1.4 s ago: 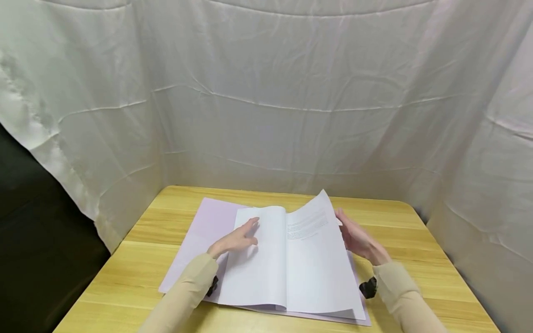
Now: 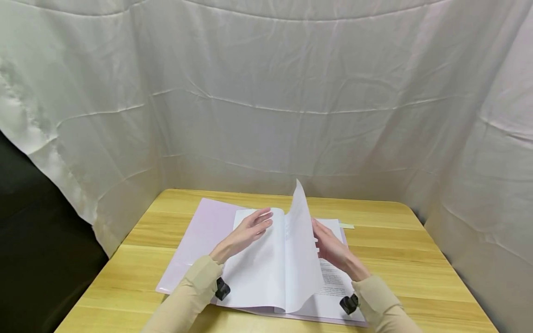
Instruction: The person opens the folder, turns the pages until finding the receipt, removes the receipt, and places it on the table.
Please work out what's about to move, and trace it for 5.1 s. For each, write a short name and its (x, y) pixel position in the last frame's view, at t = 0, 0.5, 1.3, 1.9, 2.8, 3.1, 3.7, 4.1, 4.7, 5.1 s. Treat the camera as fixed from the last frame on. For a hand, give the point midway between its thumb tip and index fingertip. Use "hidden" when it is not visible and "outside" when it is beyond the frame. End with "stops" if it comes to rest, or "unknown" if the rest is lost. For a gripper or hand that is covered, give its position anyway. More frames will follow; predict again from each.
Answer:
white printed page: (302, 253) (281, 248) (267, 251) (261, 255) (254, 260) stops
white printed page: (331, 274) (331, 274) (331, 274) (331, 274) (331, 274) (331, 274) (331, 274) (331, 274) (331, 274) (315, 263)
left hand: (272, 216) (273, 213) (260, 220) (252, 224) (242, 228) (240, 231) (242, 233) stops
right hand: (307, 221) (300, 221) (299, 230) (306, 237) (315, 244) (317, 242) (322, 232) (326, 228) (328, 222) (333, 218)

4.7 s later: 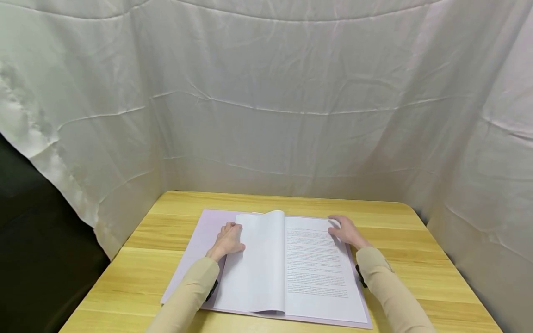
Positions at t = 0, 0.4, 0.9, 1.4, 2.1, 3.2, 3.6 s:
left hand: (244, 237) (246, 237) (249, 236) (249, 238) (249, 236) (255, 230) unknown
right hand: (330, 223) (334, 218) (337, 216) (338, 215) (330, 220) (334, 216) unknown

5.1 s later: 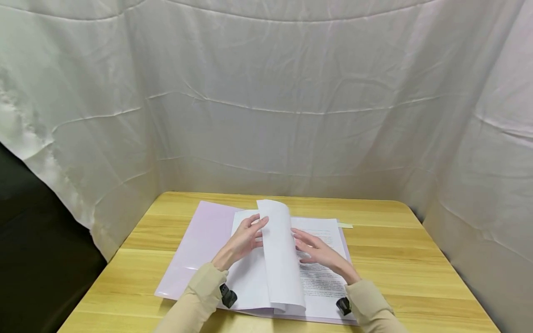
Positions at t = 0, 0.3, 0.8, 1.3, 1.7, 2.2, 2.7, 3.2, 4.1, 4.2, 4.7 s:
white printed page: (280, 255) (271, 254) (262, 258) (255, 260) (253, 262) stops
white printed page: (319, 272) (319, 272) (319, 272) (319, 272) (319, 272) (319, 272) (319, 272) (319, 272) (313, 262) stops
left hand: (267, 217) (266, 226) (254, 230) (243, 230) (248, 235) (259, 249) stops
right hand: (295, 236) (294, 242) (289, 249) (286, 257) (285, 260) (284, 260) (311, 236) (330, 220) (334, 219) stops

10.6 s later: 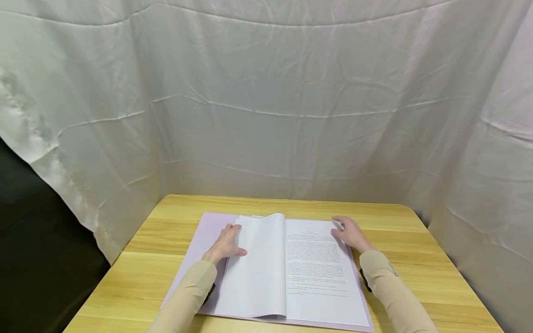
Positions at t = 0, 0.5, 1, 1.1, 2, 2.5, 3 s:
white printed page: (319, 270) (319, 269) (319, 268) (320, 268) (321, 264) (318, 263) (312, 260)
left hand: (245, 239) (245, 239) (247, 238) (247, 238) (253, 234) (255, 231) (259, 226)
right hand: (333, 224) (339, 222) (336, 222) (335, 223) (336, 217) (331, 215) (320, 217)

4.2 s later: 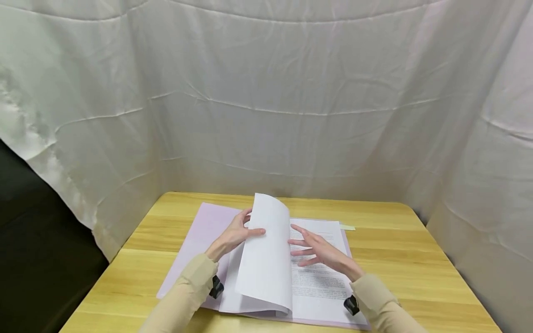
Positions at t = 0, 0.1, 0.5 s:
right hand: (298, 230) (297, 232) (297, 241)

